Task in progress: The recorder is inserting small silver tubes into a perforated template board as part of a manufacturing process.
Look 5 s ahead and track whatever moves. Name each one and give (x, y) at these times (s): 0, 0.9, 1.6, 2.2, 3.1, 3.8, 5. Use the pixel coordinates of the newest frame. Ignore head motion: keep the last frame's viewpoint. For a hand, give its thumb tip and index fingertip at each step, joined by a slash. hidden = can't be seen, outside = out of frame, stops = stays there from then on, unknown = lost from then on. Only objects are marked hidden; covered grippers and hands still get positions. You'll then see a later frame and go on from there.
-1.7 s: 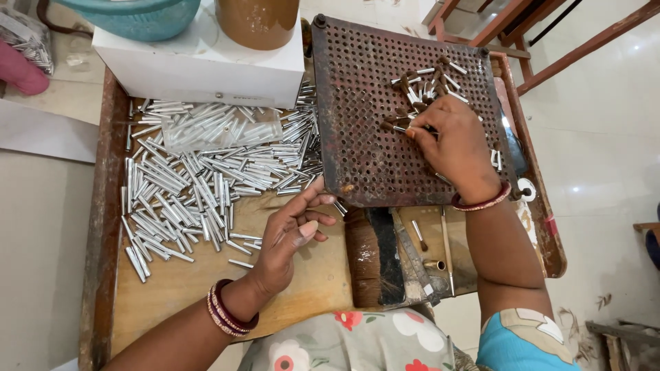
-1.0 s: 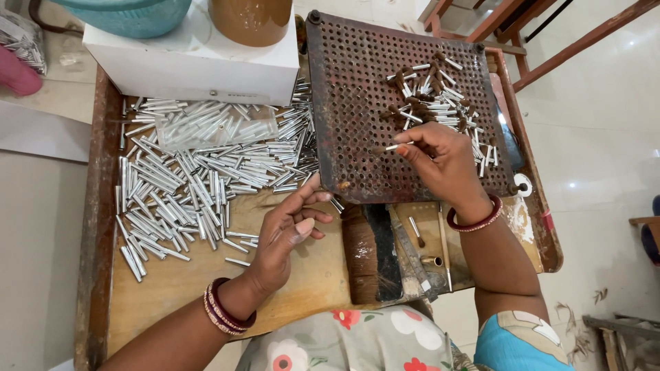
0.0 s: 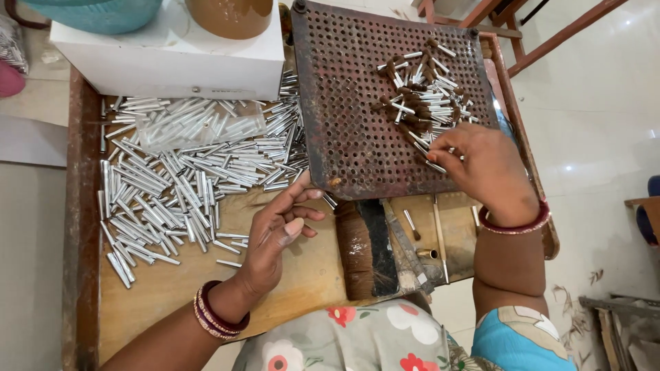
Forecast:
silver tube with brown bristles: (434, 165) (364, 151) hidden hidden hidden hidden hidden
silver tube with brown bristles: hidden hidden hidden (452, 168) (373, 156) hidden hidden
right hand: (430, 155)/(435, 149) (376, 150)/(381, 141) (348, 159)/(367, 146) (464, 175)/(468, 169) (383, 156)/(377, 146) (346, 162)/(373, 144) (411, 149)/(411, 143)

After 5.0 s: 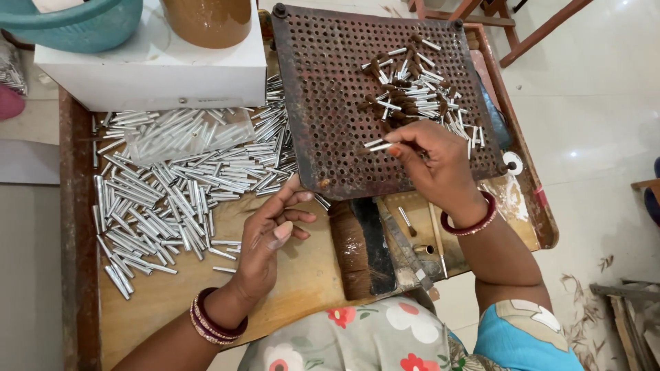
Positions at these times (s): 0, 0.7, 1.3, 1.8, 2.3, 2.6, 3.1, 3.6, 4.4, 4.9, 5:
silver tube with brown bristles: hidden hidden hidden hidden hidden hidden hidden hidden (389, 141) (361, 158) (358, 159)
right hand: (391, 144)/(391, 137) (336, 156)/(357, 141) (377, 154)/(359, 125) (381, 144)/(378, 131) (373, 148)/(379, 144) (347, 138)/(366, 143) (366, 134)/(375, 129) (375, 146)/(379, 139) (399, 150)/(404, 144) (371, 154)/(374, 146) (367, 156)/(370, 147)

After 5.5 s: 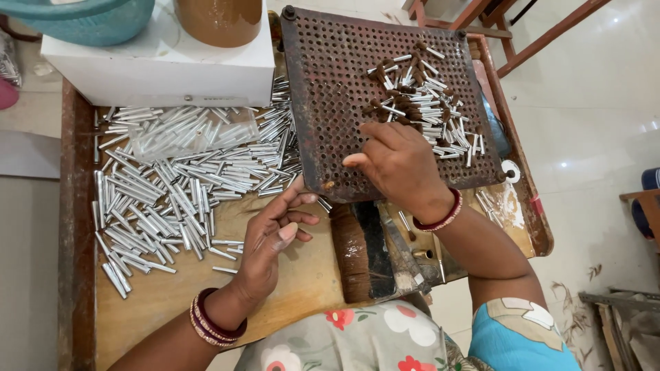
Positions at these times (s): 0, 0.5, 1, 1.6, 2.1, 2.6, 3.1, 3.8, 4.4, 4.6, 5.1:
silver tube with brown bristles: hidden (453, 159) (444, 164) (395, 139) (380, 135) hidden hidden hidden hidden hidden hidden
right hand: (349, 160)/(369, 148) (456, 166)/(458, 154) (453, 166)/(457, 158) (407, 139)/(410, 132) (389, 131)/(397, 124) (357, 125)/(388, 129) (406, 120)/(394, 114) (395, 130)/(392, 123) (366, 122)/(387, 126) (354, 126)/(378, 126) (385, 114)/(395, 113)

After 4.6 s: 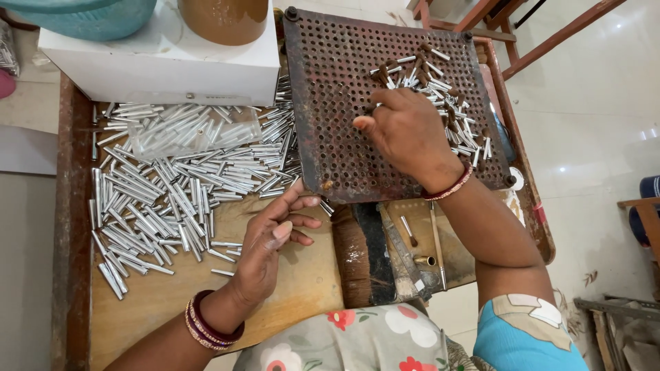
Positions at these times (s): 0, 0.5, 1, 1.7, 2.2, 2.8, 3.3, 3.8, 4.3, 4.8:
silver tube with brown bristles: hidden (388, 119) (390, 138) hidden hidden hidden hidden hidden hidden hidden
silver tube with brown bristles: hidden hidden hidden (424, 150) (417, 151) (421, 146) (409, 143) hidden hidden hidden
silver tube with brown bristles: hidden hidden hidden hidden hidden hidden hidden hidden (419, 148) (399, 144)
left hand: (282, 225)/(302, 182) (280, 226)/(299, 182) (282, 224)/(300, 181) (281, 225)/(300, 180) (280, 226)/(302, 183) (268, 224)/(299, 184) (265, 223)/(299, 185) stops
right hand: (355, 128)/(379, 128) (386, 116)/(396, 115) (403, 132)/(405, 129) (432, 144)/(442, 145) (417, 154)/(423, 151) (427, 151)/(432, 148) (420, 139)/(425, 135) (426, 133)/(441, 142) (436, 154)/(439, 149) (411, 137)/(416, 137)

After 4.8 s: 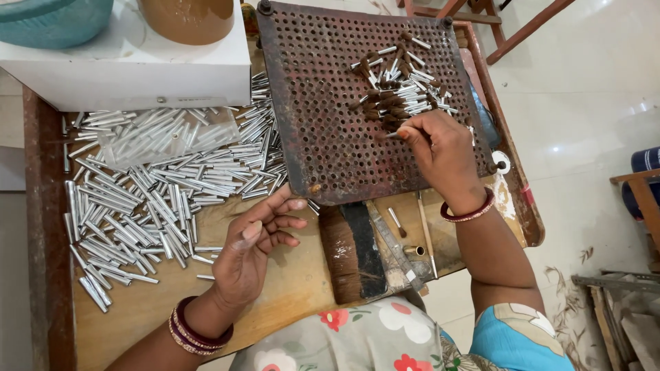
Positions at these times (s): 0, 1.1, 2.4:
left hand: (250, 224)/(288, 185) (243, 218)/(276, 181) (267, 200)/(294, 167)
right hand: (401, 127)/(406, 127) (429, 142)/(434, 140) (385, 109)/(411, 115)

